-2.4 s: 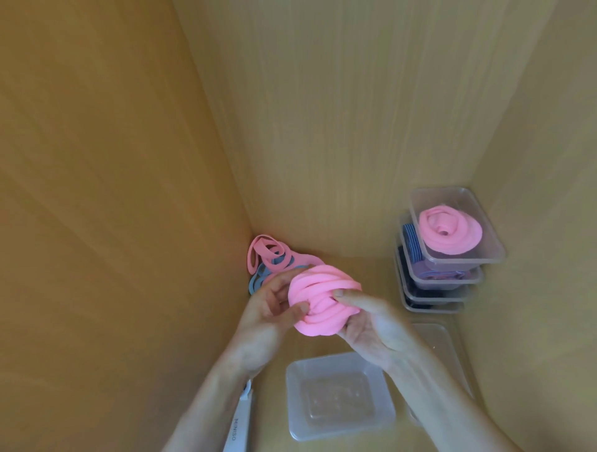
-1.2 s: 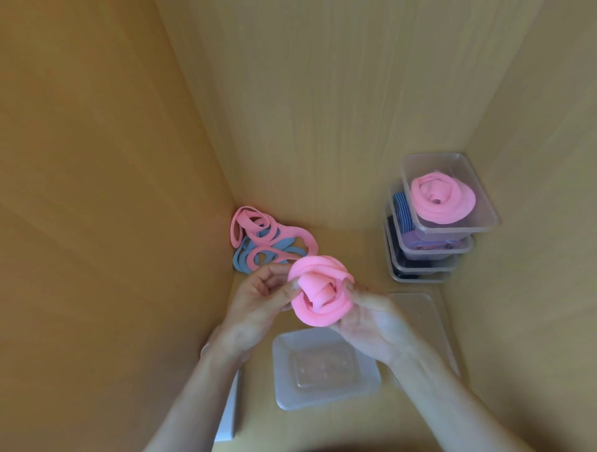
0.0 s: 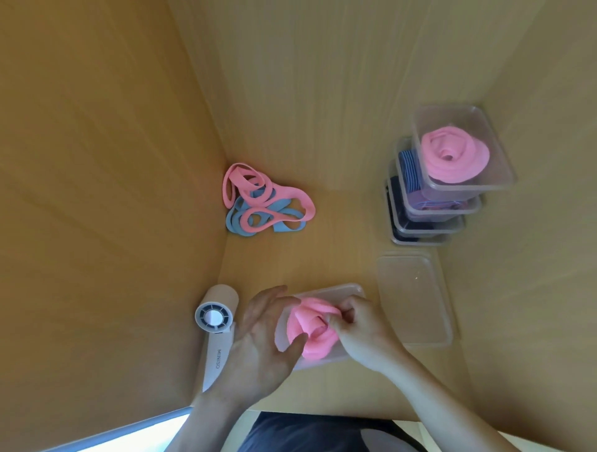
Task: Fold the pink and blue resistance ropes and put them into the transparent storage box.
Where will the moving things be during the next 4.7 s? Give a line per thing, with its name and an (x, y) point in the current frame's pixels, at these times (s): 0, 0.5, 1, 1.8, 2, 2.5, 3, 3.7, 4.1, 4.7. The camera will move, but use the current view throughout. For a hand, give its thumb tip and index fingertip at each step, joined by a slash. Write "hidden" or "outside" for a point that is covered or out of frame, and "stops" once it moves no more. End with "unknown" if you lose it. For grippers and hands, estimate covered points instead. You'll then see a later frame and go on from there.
pink resistance rope: (312, 328) (326, 323) stops
transparent storage box: (322, 325) (336, 321) (337, 319) (322, 324) stops
transparent plastic lid: (414, 299) (414, 299) (417, 296) (400, 292) (391, 301) (337, 306) (315, 318) (319, 320) stops
left hand: (309, 332)/(304, 301) (342, 363)/(321, 300) (344, 359)/(321, 294) (354, 307)/(361, 255) (341, 285)/(353, 275) (306, 299)/(300, 290) (272, 304)/(271, 288) (305, 312)/(300, 285) (321, 317)/(306, 282) (321, 315)/(304, 287)
right hand: (329, 313)/(334, 320) (386, 319)/(383, 316) (387, 333)/(388, 335) (432, 327)/(435, 335) (439, 329)/(448, 336) (394, 292)/(400, 293) (355, 289)/(346, 272) (370, 299)/(349, 274) stops

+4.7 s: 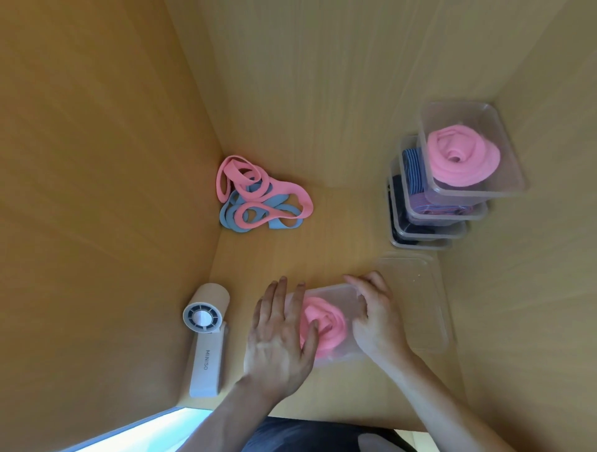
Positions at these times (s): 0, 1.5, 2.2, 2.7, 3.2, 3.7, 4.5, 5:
pink resistance rope: (322, 326) (322, 326) (316, 313) (317, 306) (323, 308) (335, 283) (363, 228) (472, 120)
transparent storage box: (315, 327) (315, 327) (311, 303) (315, 295) (322, 295) (333, 271) (367, 222) (481, 121)
transparent plastic lid: (315, 323) (318, 306) (311, 300) (316, 290) (324, 289) (344, 260) (374, 205) (492, 107)
left hand: (315, 318)/(300, 287) (325, 306)/(310, 263) (287, 321)/(266, 277) (295, 319)/(272, 272) (302, 324)/(270, 272) (321, 300)/(293, 240) (327, 238)/(328, 216) (294, 262)/(310, 249)
right hand: (370, 304)/(348, 278) (348, 289)/(340, 265) (306, 347)/(321, 275) (310, 337)/(329, 276) (318, 334)/(335, 281) (342, 295)/(346, 253) (377, 280)/(399, 217) (457, 177)/(496, 105)

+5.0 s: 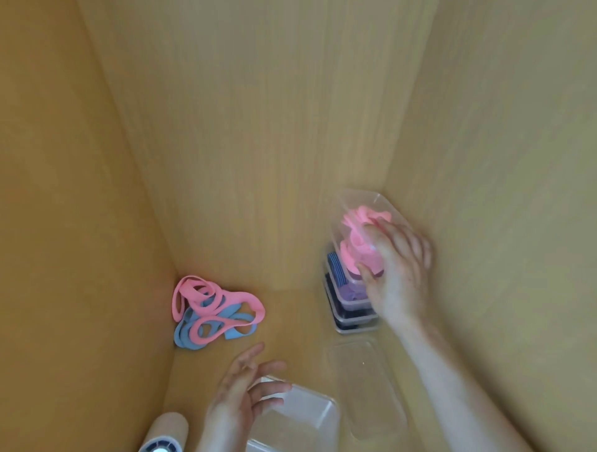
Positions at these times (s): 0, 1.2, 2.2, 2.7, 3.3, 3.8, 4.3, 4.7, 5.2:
pink resistance rope: (215, 307) (215, 307) (215, 307) (213, 311) (211, 317) (240, 313) (277, 329) (268, 287) (299, 243)
left hand: (254, 363)/(267, 348) (223, 406)/(234, 388) outside outside (189, 435)/(203, 416) (210, 341)/(214, 342) (220, 334)/(216, 335) (229, 268)/(236, 272) (245, 102)/(281, 110)
right hand: (362, 271)/(367, 226) (273, 316)/(264, 308) (211, 315)/(214, 303) (220, 330)/(210, 328) (234, 274)/(230, 279) (271, 265)/(265, 269) (321, 289)/(315, 289) (290, 240)/(286, 239) (301, 137)/(302, 133)

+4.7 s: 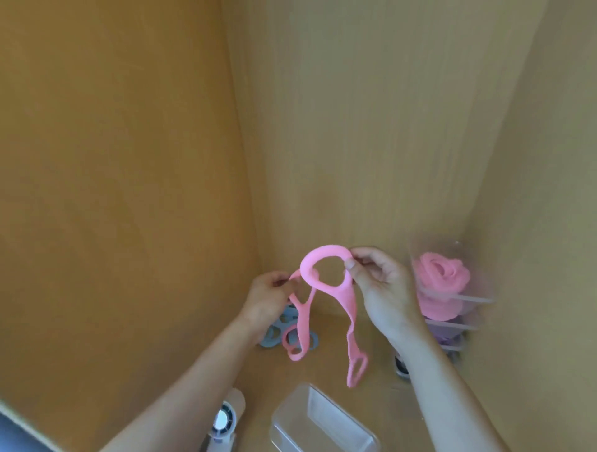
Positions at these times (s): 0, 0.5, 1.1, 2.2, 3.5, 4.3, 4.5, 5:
pink resistance rope: (325, 298) (344, 258) (365, 207) (319, 188) (333, 210) (370, 200) (370, 198) (363, 199)
left hand: (298, 277)/(303, 282) (314, 152)/(337, 158) (356, 77)/(361, 94) (305, 38)/(330, 48) (316, 54)/(342, 67) (364, 228)/(379, 222) (364, 230)/(381, 223) (352, 221)/(372, 225)
right hand: (345, 259)/(341, 257) (358, 176)/(357, 173) (383, 122)/(386, 121) (350, 88)/(352, 90) (364, 82)/(369, 64) (401, 39)/(411, 27) (414, 31)/(422, 16) (426, 29)/(440, 11)

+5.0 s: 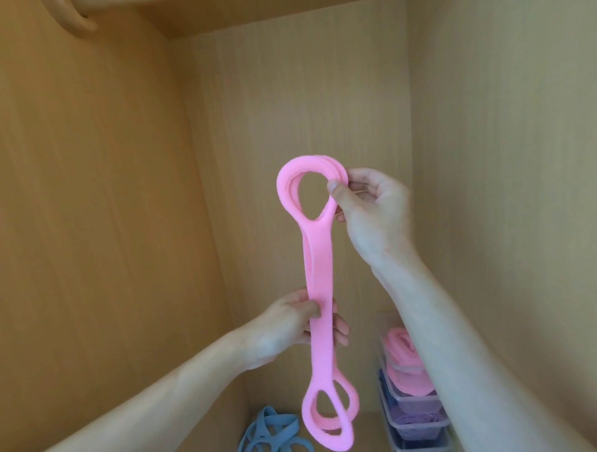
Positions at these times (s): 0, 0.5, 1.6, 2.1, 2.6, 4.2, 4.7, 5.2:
pink resistance rope: (319, 294) (307, 293) (310, 312) (346, 325) (328, 346) (339, 359) (340, 389) (340, 450)
left hand: (314, 313)/(333, 314) (274, 251)/(297, 233) (276, 251)/(281, 238) (304, 293)/(316, 304) (335, 338)/(337, 322) unknown
right hand: (332, 182)/(335, 177) (363, 303)/(354, 283) (334, 351)/(322, 350) (369, 324)/(351, 309) (341, 336)/(329, 328) (360, 345)/(341, 342) (354, 377)/(344, 368) (363, 446)/(345, 440)

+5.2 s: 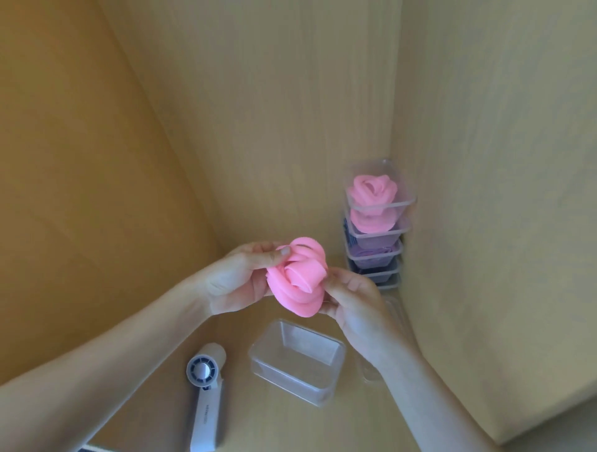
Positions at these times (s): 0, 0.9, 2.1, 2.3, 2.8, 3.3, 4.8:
pink resistance rope: (298, 276) (295, 351) (295, 377) stops
transparent plastic lid: (384, 340) (384, 340) (366, 342) (368, 344) (332, 347) (218, 407) (274, 381)
left hand: (282, 256)/(289, 255) (287, 336)/(278, 332) (273, 401)/(266, 375) (266, 403)/(259, 375) (254, 416)/(251, 388) (233, 382)/(231, 383) (260, 399)/(249, 352)
right hand: (320, 271)/(305, 268) (300, 341)/(313, 344) (363, 369)/(368, 374) (364, 369)/(370, 370) (356, 362)/(358, 367) (320, 372)/(325, 377) (334, 347)/(323, 337)

